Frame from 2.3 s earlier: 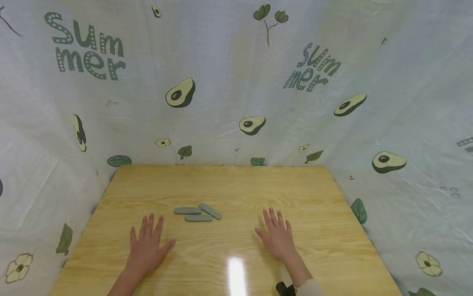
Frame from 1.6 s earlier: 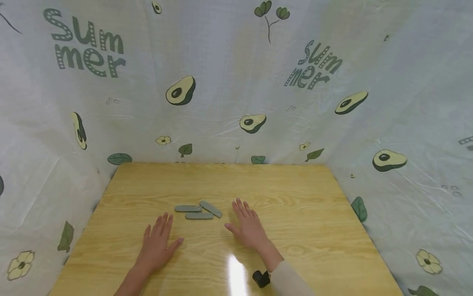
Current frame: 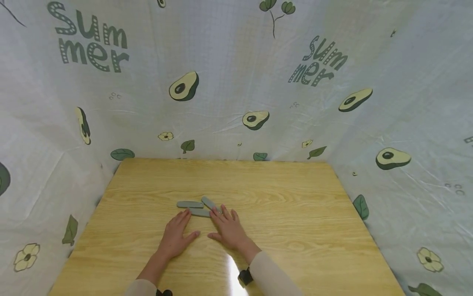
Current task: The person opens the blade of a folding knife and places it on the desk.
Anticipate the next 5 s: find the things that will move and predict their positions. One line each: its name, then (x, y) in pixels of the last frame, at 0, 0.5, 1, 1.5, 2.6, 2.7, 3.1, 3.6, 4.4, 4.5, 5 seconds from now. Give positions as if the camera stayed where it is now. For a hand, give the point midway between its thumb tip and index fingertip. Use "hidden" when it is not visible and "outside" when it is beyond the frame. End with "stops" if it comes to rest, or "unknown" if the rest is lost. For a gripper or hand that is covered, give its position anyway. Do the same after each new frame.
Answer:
gray-green folding knife: (201, 213) (206, 217) (215, 221) (217, 221) (216, 226) (216, 222) (217, 215) (216, 219) (214, 222) (214, 223) (221, 225)
left hand: (194, 225) (198, 233) (204, 234) (204, 230) (205, 231) (205, 227) (206, 219) (207, 220) (210, 223) (210, 224) (212, 227)
right hand: (209, 226) (216, 228) (227, 231) (228, 227) (225, 229) (225, 226) (227, 220) (226, 222) (216, 222) (216, 222) (222, 215)

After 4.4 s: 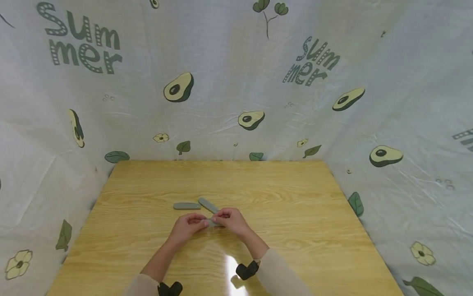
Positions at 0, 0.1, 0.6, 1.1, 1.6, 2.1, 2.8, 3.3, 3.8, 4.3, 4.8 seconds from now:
gray-green folding knife: (211, 223) (211, 224) (218, 226) (222, 231) (216, 227) (209, 220) stops
left hand: (207, 224) (206, 225) (209, 228) (211, 231) (203, 228) (194, 221) stops
right hand: (212, 222) (212, 223) (219, 216) (215, 217) (231, 207) (240, 211) (243, 212) (244, 216) (243, 219) stops

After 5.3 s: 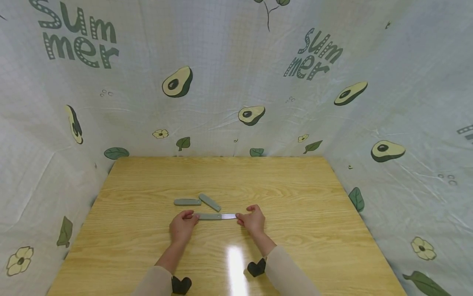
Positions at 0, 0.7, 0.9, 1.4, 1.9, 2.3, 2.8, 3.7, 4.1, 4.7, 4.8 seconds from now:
left hand: (195, 216) (193, 214) (192, 212) (195, 196) (200, 197) (202, 198) (203, 199) (203, 189) (206, 192) (208, 197) (209, 197)
right hand: (242, 215) (241, 214) (237, 213) (222, 210) (219, 210) (217, 210) (217, 209) (219, 199) (223, 196) stops

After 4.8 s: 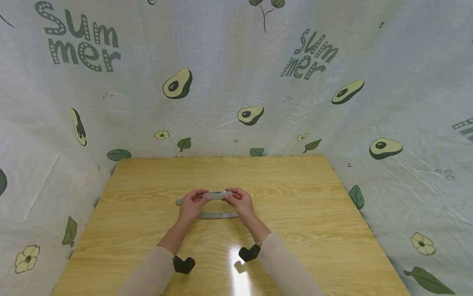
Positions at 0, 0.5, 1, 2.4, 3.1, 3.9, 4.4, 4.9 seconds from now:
gray-green folding knife: (217, 196) (219, 196) (218, 202) (220, 213) (220, 215) (210, 203) stops
left hand: (209, 196) (211, 199) (213, 203) (216, 214) (211, 211) (196, 204) stops
right hand: (225, 194) (227, 194) (221, 202) (217, 209) (229, 196) (239, 203) (241, 201) (244, 201)

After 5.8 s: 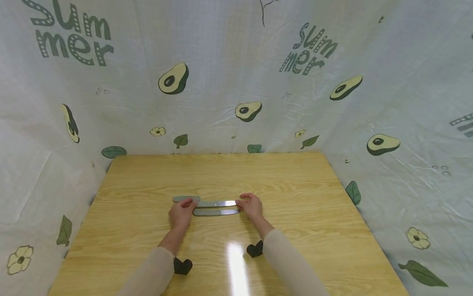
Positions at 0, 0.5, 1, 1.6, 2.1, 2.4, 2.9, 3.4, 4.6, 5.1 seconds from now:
left hand: (193, 203) (193, 203) (193, 202) (193, 202) (191, 202) (192, 203) (191, 202) (177, 198) stops
right hand: (238, 202) (239, 202) (239, 202) (240, 203) (240, 203) (240, 203) (240, 202) (217, 196) (197, 202) (197, 200)

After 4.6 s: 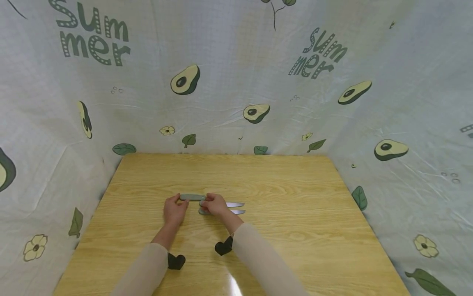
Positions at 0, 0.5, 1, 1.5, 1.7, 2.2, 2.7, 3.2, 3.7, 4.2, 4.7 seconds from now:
gray-green folding knife: (193, 197) (194, 195) (196, 192) (207, 189) (213, 193) (215, 201) (216, 204) (217, 205) (221, 210) (225, 215) (219, 215)
left hand: (181, 199) (181, 197) (182, 192) (197, 190) (202, 192) (209, 201) (211, 203) (211, 207) (212, 211) (216, 214) (207, 212)
right hand: (203, 200) (204, 198) (209, 193) (214, 188) (217, 191) (219, 201) (218, 202) (218, 202) (219, 202) (219, 206) (234, 199)

